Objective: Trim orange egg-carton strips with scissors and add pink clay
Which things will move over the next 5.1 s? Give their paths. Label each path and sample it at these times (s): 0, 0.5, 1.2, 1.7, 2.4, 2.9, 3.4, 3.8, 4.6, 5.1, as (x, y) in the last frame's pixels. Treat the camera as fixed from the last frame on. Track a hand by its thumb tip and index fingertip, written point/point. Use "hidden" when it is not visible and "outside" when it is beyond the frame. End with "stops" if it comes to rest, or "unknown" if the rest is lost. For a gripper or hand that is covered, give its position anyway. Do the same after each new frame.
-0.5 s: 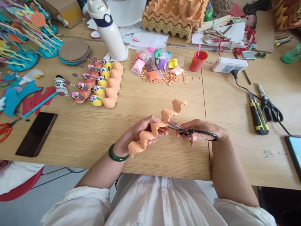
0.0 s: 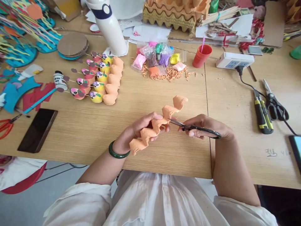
orange five-cup egg-carton strip: (158, 125) (158, 125) (158, 125) (158, 125) (158, 124) (156, 121) (156, 114) (156, 115) (155, 113) (155, 111)
black loop-handled scissors: (191, 127) (191, 130) (190, 129) (189, 129) (188, 129) (186, 126) (185, 123) (184, 123) (184, 122) (179, 123)
right hand: (186, 135)/(179, 132) (186, 138)/(183, 138) (185, 138)/(181, 135) (183, 138)/(183, 138) (182, 134)/(179, 136) (181, 135)/(177, 132) (179, 129)/(180, 130) (176, 127)/(177, 130) (174, 124)/(183, 129) (175, 116)/(172, 124)

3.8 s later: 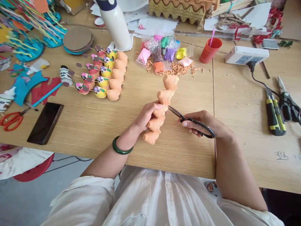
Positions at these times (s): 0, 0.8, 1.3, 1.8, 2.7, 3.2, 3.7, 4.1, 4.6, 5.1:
black loop-handled scissors: (189, 121) (189, 120) (184, 120) (182, 122) (186, 120) (187, 117) (185, 122) (183, 122) (181, 121) (183, 119)
right hand: (180, 125)/(181, 128) (178, 122)/(187, 127) (180, 113)/(176, 122) (181, 110)/(169, 124) (183, 102)/(172, 123) (184, 104)/(176, 116) (182, 106)/(173, 119) (178, 109)/(174, 124) (172, 113)/(179, 130) (180, 104)/(173, 118)

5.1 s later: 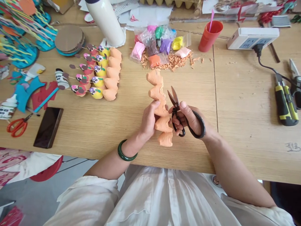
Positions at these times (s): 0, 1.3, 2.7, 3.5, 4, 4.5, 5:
orange five-cup egg-carton strip: (161, 110) (163, 109) (165, 112) stops
black loop-handled scissors: (182, 115) (176, 114) stops
left hand: (158, 99)/(165, 104) (158, 98)/(167, 98) (164, 101)/(168, 106) (167, 104)/(169, 108) (164, 102)/(168, 107) stops
right hand: (177, 98)/(171, 114) (175, 117)/(174, 108) (176, 115)/(173, 108) (174, 115)/(177, 105) (174, 116)/(175, 102) (168, 115)/(177, 110) (161, 119)/(176, 111)

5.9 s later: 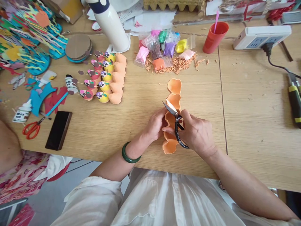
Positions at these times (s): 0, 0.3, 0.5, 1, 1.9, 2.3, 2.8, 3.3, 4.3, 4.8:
orange five-cup egg-carton strip: (171, 119) (170, 117) (170, 116) (170, 117) (170, 117) (170, 117) (172, 118) (162, 106) stops
black loop-handled scissors: (179, 122) (178, 120) (178, 120) (179, 121) (179, 122) (179, 121) (180, 122) (185, 116) (177, 123) (178, 125)
left hand: (169, 110)/(171, 116) (168, 107)/(167, 114) (167, 107)/(170, 111) (168, 108)/(167, 116) (169, 106)/(170, 113) (168, 106)/(169, 113) (170, 109)/(170, 116) (155, 99)/(165, 92) (154, 94)/(164, 93) (157, 94)/(167, 97)
right hand: (164, 127)/(179, 118) (164, 126)/(179, 117) (163, 126)/(180, 117) (163, 125)/(178, 119) (164, 124)/(177, 117) (165, 123)/(178, 117) (165, 126)/(179, 119) (169, 117)/(183, 109) (170, 123)/(174, 115) (168, 129)/(175, 118)

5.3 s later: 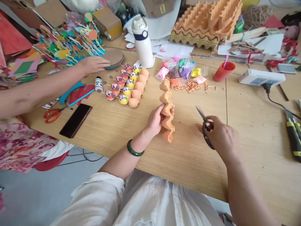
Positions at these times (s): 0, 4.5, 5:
black loop-handled scissors: (206, 125) (218, 125) (218, 125)

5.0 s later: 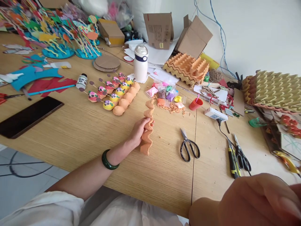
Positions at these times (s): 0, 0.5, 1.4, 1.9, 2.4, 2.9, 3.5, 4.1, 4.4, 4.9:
orange five-cup egg-carton strip: (149, 126) (149, 126) (149, 130) (150, 130) (154, 133) (155, 134) (157, 138) (159, 140) (155, 135) (149, 128)
black loop-handled scissors: (188, 144) (188, 144) (189, 140) (170, 148) (163, 154) (164, 153) (165, 152) (164, 154) (174, 148) (183, 146)
left hand: (150, 118)/(152, 120) (151, 117)/(152, 120) (154, 119)/(156, 122) (153, 119)/(156, 123) (157, 122)/(160, 127) (157, 123)/(163, 125) (162, 128)/(165, 136) (163, 127)/(166, 139) (160, 123)/(162, 131) (151, 117)/(156, 119)

